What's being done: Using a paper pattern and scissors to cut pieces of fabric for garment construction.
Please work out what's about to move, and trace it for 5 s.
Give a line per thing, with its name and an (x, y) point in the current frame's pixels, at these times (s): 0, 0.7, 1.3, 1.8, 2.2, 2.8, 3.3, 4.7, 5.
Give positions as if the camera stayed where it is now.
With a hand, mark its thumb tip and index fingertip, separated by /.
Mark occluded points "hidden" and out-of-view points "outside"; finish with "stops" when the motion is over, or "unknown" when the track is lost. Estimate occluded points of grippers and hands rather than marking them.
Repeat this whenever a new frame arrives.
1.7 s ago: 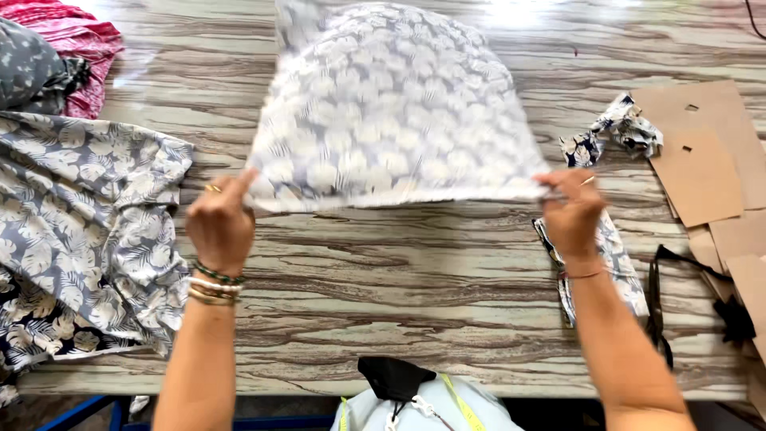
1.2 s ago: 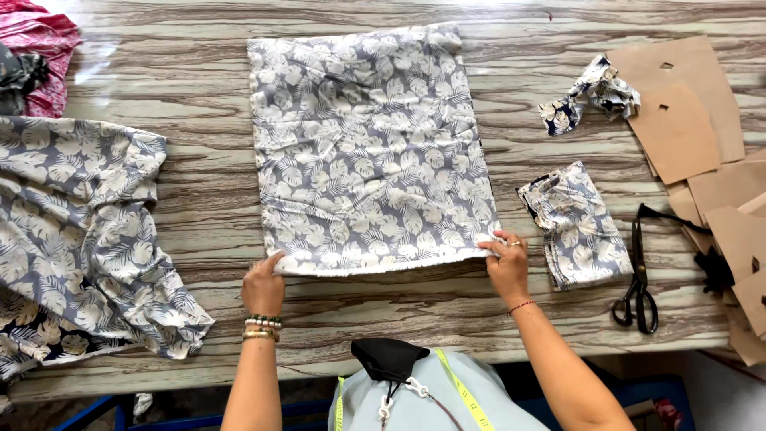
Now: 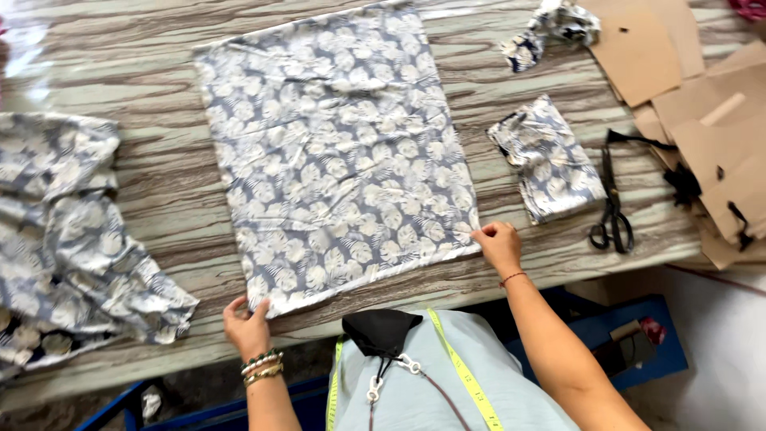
large grey leaf-print fabric panel: (335, 158) (329, 172) stops
smaller grey leaf-print fabric piece: (547, 159) (554, 156) (582, 156) (589, 152) (575, 167) (568, 178) (571, 178) (558, 136) (562, 145)
bunch of leaf-print fabric scraps: (551, 29) (551, 29) (551, 29) (551, 29) (551, 29) (551, 29) (551, 29) outside outside
left hand: (267, 301)/(246, 300) (254, 316)/(226, 321) (514, 218)/(499, 210) (546, 209)/(536, 210) (497, 237)/(489, 237) (503, 241)/(487, 231) (494, 216)/(488, 205) (473, 152)/(482, 146) (489, 145)/(490, 148)
right hand: (474, 234)/(482, 238) (556, 219)/(547, 202) (645, 165)/(647, 165) (663, 159)/(666, 162) (641, 187)/(653, 184) (628, 214)/(641, 200) (614, 191)/(621, 176) outside (529, 81)/(514, 65)

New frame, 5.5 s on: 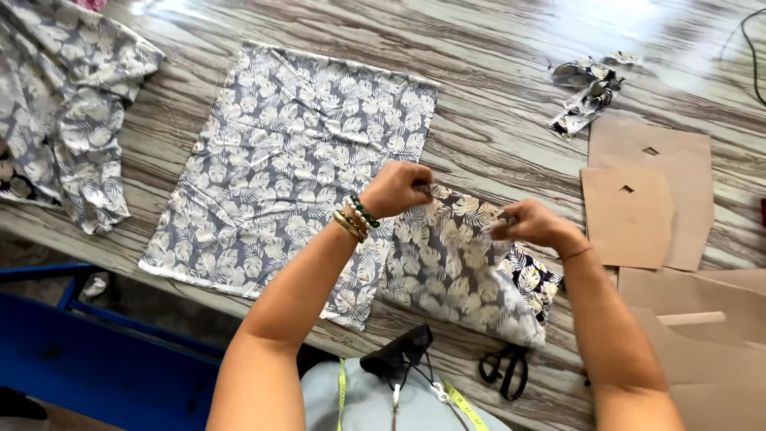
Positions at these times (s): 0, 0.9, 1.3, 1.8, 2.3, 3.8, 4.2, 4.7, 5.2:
smaller grey leaf-print fabric piece: (467, 263) (460, 288) (452, 287) (447, 269) (446, 266) (584, 100) (515, 165) (496, 190) (488, 209)
left hand: (432, 203)/(431, 191) (422, 234)/(424, 230) (428, 213)/(426, 219) (434, 209)/(422, 217) (429, 213)/(428, 221) (520, 24)/(524, 33) (437, 211)/(443, 219) (406, 254)/(413, 262) (400, 280)/(403, 291)
right hand: (492, 245)/(492, 237) (488, 265)/(497, 260) (493, 242)/(494, 243) (495, 240)/(492, 233) (484, 238)/(476, 223) (713, 111)/(717, 86) (568, 235)/(562, 219) (521, 281)/(508, 269) (515, 308)/(503, 293)

